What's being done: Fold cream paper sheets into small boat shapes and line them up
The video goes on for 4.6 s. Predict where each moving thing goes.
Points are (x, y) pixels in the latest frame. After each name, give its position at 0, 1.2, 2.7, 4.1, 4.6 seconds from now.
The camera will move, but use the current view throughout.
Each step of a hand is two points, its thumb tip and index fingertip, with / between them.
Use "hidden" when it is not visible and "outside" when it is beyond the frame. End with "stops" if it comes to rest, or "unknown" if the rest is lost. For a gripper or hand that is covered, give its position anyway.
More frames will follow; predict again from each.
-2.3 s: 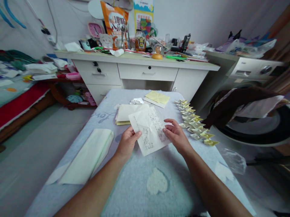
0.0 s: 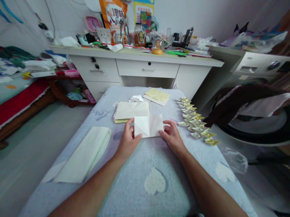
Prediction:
cream paper sheet with print on one side: (149, 127) (151, 135) (148, 139) (150, 140) (151, 137)
left hand: (144, 134)/(136, 119) (144, 132)/(145, 131) (140, 131)/(140, 136) (140, 134)/(139, 136) (141, 131)/(139, 132)
right hand: (159, 131)/(163, 124) (159, 132)/(160, 136) (157, 133)/(159, 137) (158, 134)/(160, 127) (160, 131)/(158, 131)

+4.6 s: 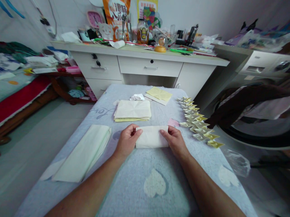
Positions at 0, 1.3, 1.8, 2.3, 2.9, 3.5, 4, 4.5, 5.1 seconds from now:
left hand: (142, 131)/(140, 132) (139, 129)/(138, 131) (138, 128)/(138, 132) (140, 132)/(139, 134) (144, 137)/(145, 134) (142, 147)/(145, 134) (139, 149)/(146, 134) stops
right hand: (161, 131)/(159, 131) (160, 131)/(160, 135) (159, 131)/(161, 137) (159, 133)/(161, 129) (155, 136)/(154, 134) (144, 143)/(155, 135) (149, 146)/(155, 129) (164, 146)/(166, 127) (156, 135)/(159, 127)

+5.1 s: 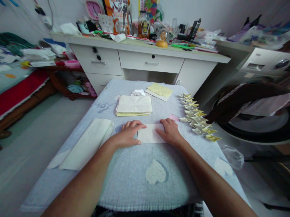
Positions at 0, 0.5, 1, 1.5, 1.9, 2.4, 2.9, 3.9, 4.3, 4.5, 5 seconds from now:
cream paper sheet with print on one side: (151, 134) (157, 122) (155, 122) (154, 123) (155, 125) (156, 152) (154, 154) (155, 144) (156, 143) (155, 143) (154, 125)
left hand: (139, 142)/(146, 127) (147, 126)/(138, 113) (150, 127)/(148, 129) (145, 122)/(146, 126) (147, 126)/(143, 132) (154, 142)/(148, 146) (156, 140)/(152, 144) (152, 136)/(150, 140) (151, 137)/(149, 140) (153, 137)/(153, 136) (150, 131)/(146, 121)
right hand: (157, 129)/(159, 122) (165, 121)/(168, 123) (164, 123)/(166, 122) (163, 125)/(164, 127) (162, 126)/(164, 122) (166, 133)/(160, 129) (156, 138)/(157, 137) (162, 132)/(164, 132) (163, 130)/(164, 131) (161, 130)/(163, 131) (156, 140)/(157, 127)

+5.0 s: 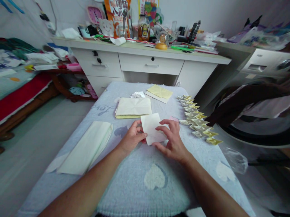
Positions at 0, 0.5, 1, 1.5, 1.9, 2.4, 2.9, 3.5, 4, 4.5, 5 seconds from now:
cream paper sheet with print on one side: (153, 128) (152, 128) (153, 135) stops
left hand: (149, 134)/(145, 123) (148, 131)/(148, 126) (144, 136)/(145, 123) (146, 139)/(149, 140) (146, 140)/(150, 141) (144, 142)/(150, 144) (147, 146)/(149, 147) (149, 145)/(148, 145) (146, 148)/(149, 142) (151, 146)/(149, 143) (151, 145)/(149, 142)
right hand: (154, 143)/(156, 130) (156, 144)/(154, 144) (159, 152)/(154, 152) (158, 150)/(155, 151) (158, 151)/(156, 152) (158, 145)/(159, 147) (159, 146)/(160, 148) (159, 144)/(163, 148) stops

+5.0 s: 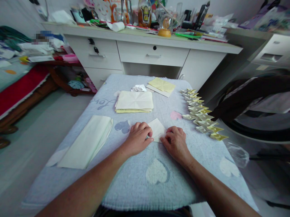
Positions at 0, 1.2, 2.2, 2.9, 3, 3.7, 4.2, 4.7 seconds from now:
cream paper sheet with print on one side: (156, 130) (157, 131) (157, 130) (158, 129) (158, 129) (160, 133) (156, 131) (162, 126)
left hand: (153, 139)/(151, 137) (150, 139)/(156, 133) (153, 138)/(160, 137) (153, 139)/(160, 135) (153, 139)/(160, 135) (152, 139)/(159, 126) (151, 138)/(149, 114) (154, 133)/(152, 122)
right hand: (162, 137)/(165, 142) (163, 137)/(166, 141) (164, 137)/(166, 138) (157, 138)/(165, 129) (158, 139)/(165, 127) (167, 136)/(168, 123) (160, 134)/(161, 124) (163, 127)/(163, 120)

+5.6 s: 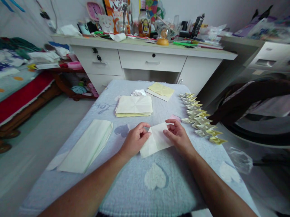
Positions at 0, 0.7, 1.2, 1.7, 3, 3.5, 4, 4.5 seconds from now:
cream paper sheet with print on one side: (155, 139) (152, 146) stops
left hand: (150, 133)/(150, 129) (152, 141)/(152, 133) (149, 142)/(148, 141) (149, 141)/(150, 143) (149, 142)/(151, 145) stops
right hand: (164, 130)/(166, 123) (158, 140)/(152, 137) (159, 140)/(151, 135) (158, 140)/(151, 134) (159, 139)/(150, 133) (159, 139)/(151, 133) (157, 142)/(151, 133) (157, 142)/(151, 133)

